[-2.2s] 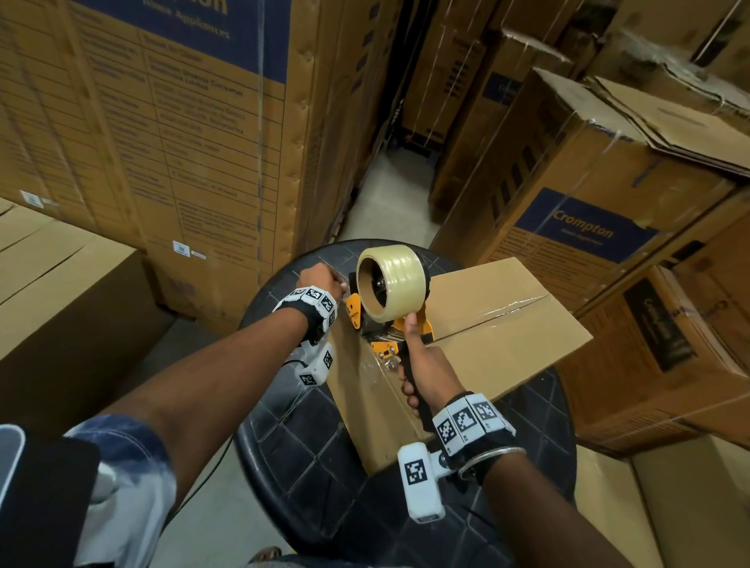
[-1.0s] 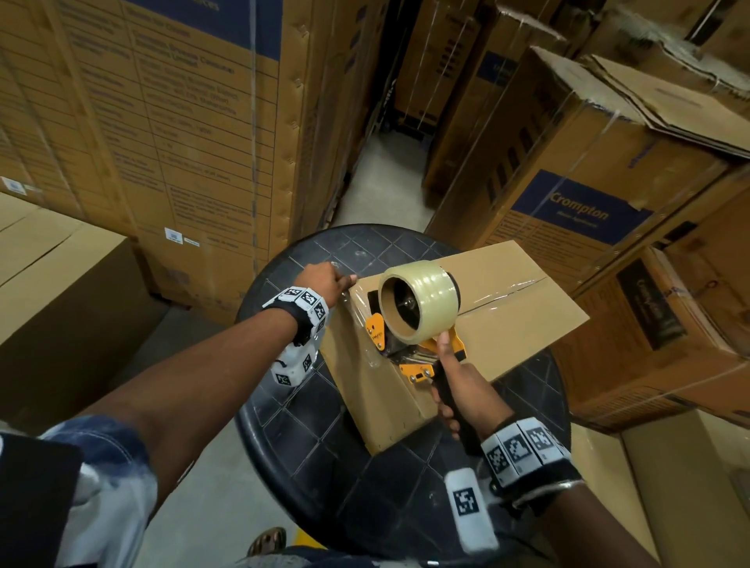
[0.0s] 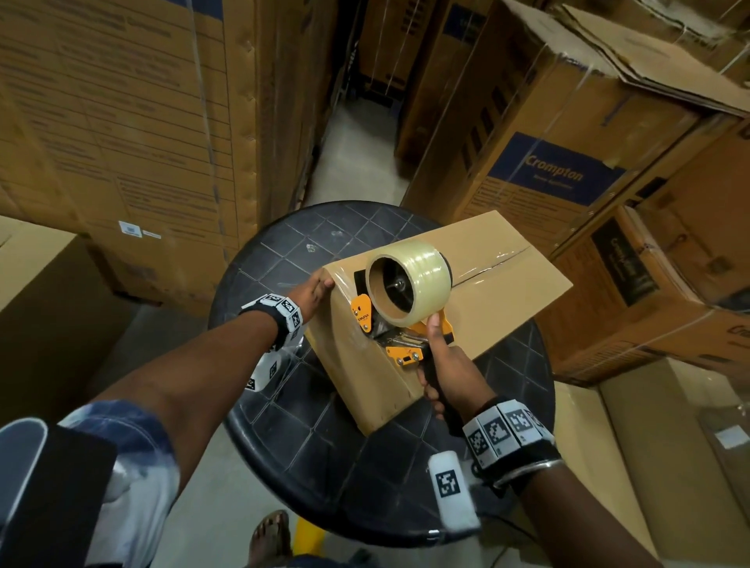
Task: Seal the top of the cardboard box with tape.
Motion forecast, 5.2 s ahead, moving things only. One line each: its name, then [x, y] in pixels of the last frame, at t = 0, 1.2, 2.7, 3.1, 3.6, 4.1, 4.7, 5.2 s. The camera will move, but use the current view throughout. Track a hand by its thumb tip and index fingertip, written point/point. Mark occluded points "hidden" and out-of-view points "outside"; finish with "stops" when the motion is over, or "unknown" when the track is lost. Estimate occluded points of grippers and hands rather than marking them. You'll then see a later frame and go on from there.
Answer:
orange tape dispenser with clear tape roll: [405, 314] [437, 364] [458, 378] [458, 373] [470, 380] [468, 384] [474, 412] [473, 430]
plain long cardboard box with taped seam: [451, 302] [463, 317] [478, 304] [483, 302] [469, 290] [467, 291] [468, 298] [467, 298]
left hand: [334, 274]/[324, 268] [344, 297]/[358, 288] [370, 330]/[383, 295] [388, 346]/[401, 321] [388, 329]/[401, 305] [395, 345]/[400, 294] [402, 344]/[404, 297] [427, 366]/[437, 369]
right hand: [428, 312]/[418, 380] [461, 363]/[450, 428] [488, 380]/[476, 446] [488, 375]/[474, 438] [497, 381]/[478, 440] [504, 398]/[474, 444] [503, 430]/[488, 478] [499, 449]/[485, 481]

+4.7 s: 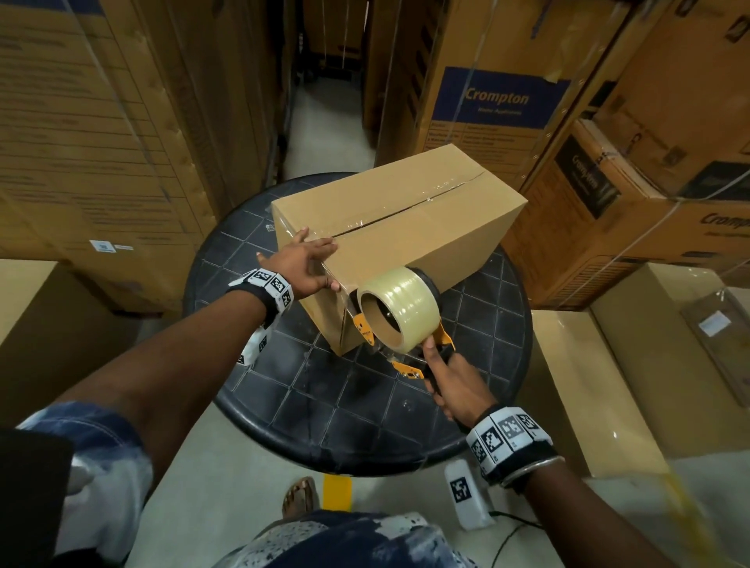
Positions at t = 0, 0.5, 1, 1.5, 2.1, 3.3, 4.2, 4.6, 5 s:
orange tape dispenser with clear tape roll: [401, 328] [411, 348] [406, 347] [405, 347] [408, 336] [469, 308] [464, 278] [445, 266] [440, 263]
plain long cardboard box with taped seam: [396, 232] [388, 230] [388, 226] [383, 224] [400, 224] [415, 229] [394, 232] [375, 230] [369, 229]
left hand: [340, 287]/[338, 245] [363, 301]/[376, 303] [360, 316]/[371, 313] [358, 316]/[363, 318] [359, 321]/[365, 324] [359, 319]/[374, 309] [373, 315]/[372, 254] [359, 318]/[365, 258] [374, 314]/[363, 259]
right hand: [424, 337]/[425, 385] [433, 359]/[431, 391] [427, 358]/[425, 387] [423, 354]/[422, 382] [433, 343]/[426, 371] [491, 313]/[474, 351] [488, 285]/[455, 325] [469, 272]/[432, 317] [461, 273]/[425, 318]

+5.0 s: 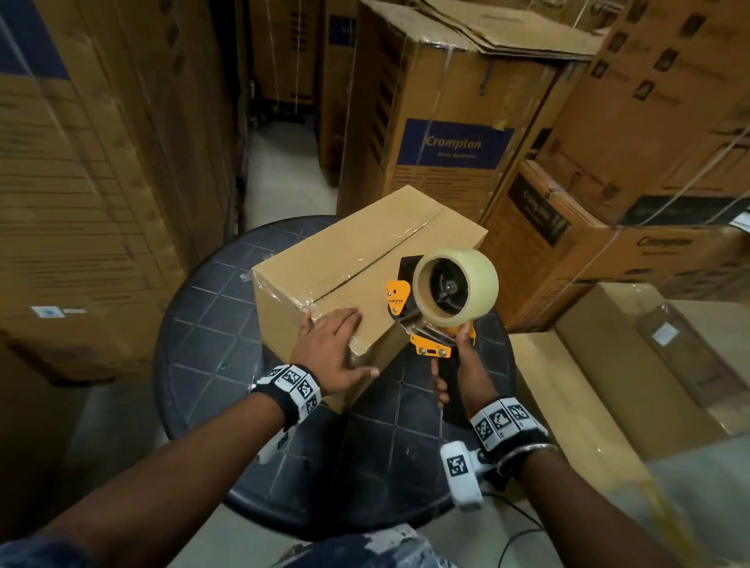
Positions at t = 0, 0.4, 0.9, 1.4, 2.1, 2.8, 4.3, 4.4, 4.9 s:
orange tape dispenser with clear tape roll: [443, 310] [439, 309] [440, 304] [438, 299] [401, 282] [419, 262] [512, 225] [517, 224] [539, 225]
plain long cardboard box with taped seam: [363, 279] [362, 277] [361, 278] [359, 279] [364, 331] [380, 322] [415, 310] stops
left hand: [377, 365]/[359, 308] [375, 373]/[359, 308] [353, 351]/[363, 315] [364, 368]/[361, 316] [302, 392]/[311, 354] [304, 301]/[310, 304] [449, 229]/[455, 232] [454, 232]/[460, 232] [481, 227]/[484, 236]
right hand: [467, 320]/[431, 366] [461, 321]/[425, 368] [465, 317]/[427, 367] [459, 310]/[423, 356] [426, 290]/[399, 347] [443, 267]/[418, 324] [532, 232]/[511, 280] [537, 232]/[514, 279] [557, 232]/[530, 277]

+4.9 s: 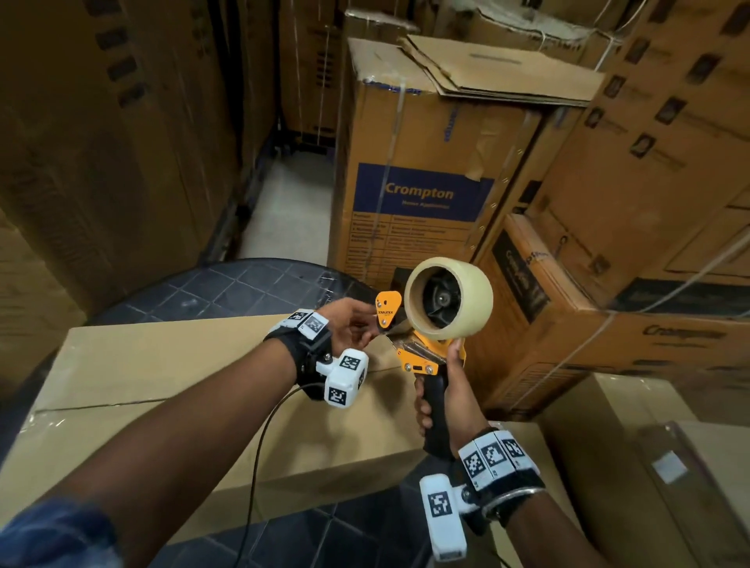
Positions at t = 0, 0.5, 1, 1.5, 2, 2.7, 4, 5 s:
orange tape dispenser with clear tape roll: [437, 324] [439, 323] [441, 329] [434, 327] [433, 326] [454, 368] [474, 419] [468, 403]
plain long cardboard box with taped seam: [234, 416] [234, 416] [234, 416] [234, 416] [234, 416] [234, 416] [281, 407] [283, 407]
left hand: [377, 312]/[377, 325] [388, 308]/[380, 314] [400, 292]/[385, 291] [389, 299]/[384, 297] [386, 295]/[372, 293] [388, 309]/[367, 307] [394, 337]/[401, 332] [396, 353]/[407, 357]
right hand: [456, 339]/[419, 395] [458, 334]/[425, 394] [457, 338]/[429, 396] [446, 334]/[421, 391] [446, 331]/[424, 389] [472, 373]/[445, 434] [499, 429]/[460, 501] [490, 410]/[459, 477]

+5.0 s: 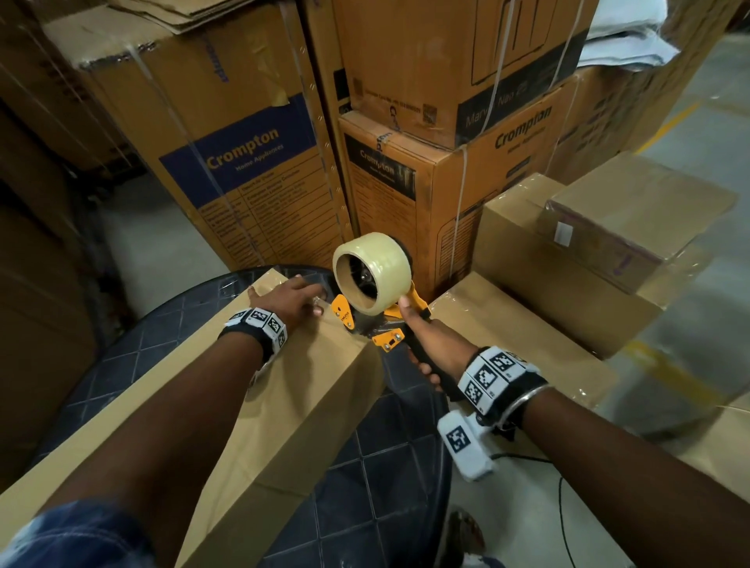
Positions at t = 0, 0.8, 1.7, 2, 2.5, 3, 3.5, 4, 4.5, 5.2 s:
orange tape dispenser with clear tape roll: [379, 301] [403, 314] [376, 322] [390, 329] [419, 349] [408, 356] [407, 348] [407, 330] [381, 338] [377, 351]
plain long cardboard box with taped seam: [240, 422] [239, 442] [216, 464] [199, 464] [190, 462] [168, 461] [168, 466] [121, 541] stops
left hand: [312, 304]/[325, 300] [335, 323]/[348, 317] [321, 336]/[327, 316] [322, 333]/[328, 313] [327, 333]/[341, 323] [355, 356]/[358, 339] [357, 350]/[362, 348] [345, 333]/[339, 324] [332, 326]/[311, 291] [321, 355]/[263, 339]
right hand: [395, 293]/[410, 358] [425, 310]/[430, 366] [396, 317]/[408, 370] [413, 320]/[424, 372] [449, 345]/[455, 387] [435, 355]/[449, 396] [430, 347]/[444, 388] [423, 328]/[427, 383] [395, 338]/[396, 382] [388, 358]/[376, 393]

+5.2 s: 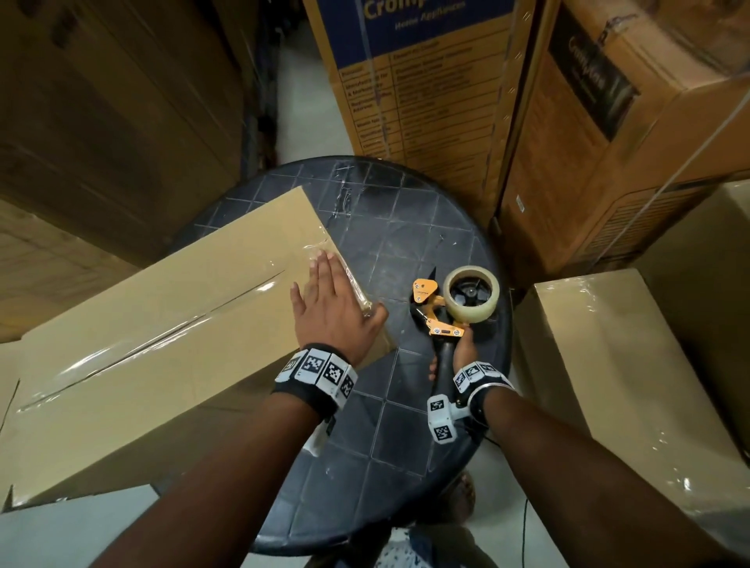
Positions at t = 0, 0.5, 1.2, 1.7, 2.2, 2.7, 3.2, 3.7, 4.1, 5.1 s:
left hand: [379, 297]/[329, 252] [376, 305]/[328, 263] [322, 327]/[310, 281] [314, 333]/[306, 286] [292, 313]/[303, 288] [306, 281]/[296, 259] [312, 274]/[292, 242] [316, 272]/[295, 235] [315, 274]/[297, 235] [245, 333]/[227, 302]
right hand: [461, 323]/[430, 351] [452, 308]/[453, 322] [356, 276]/[327, 297] [367, 291]/[383, 304] [347, 281]/[375, 294] [303, 280]/[309, 233] [314, 241]/[314, 202] [310, 240]/[308, 209] [303, 242]/[296, 217] [282, 277]/[275, 236]

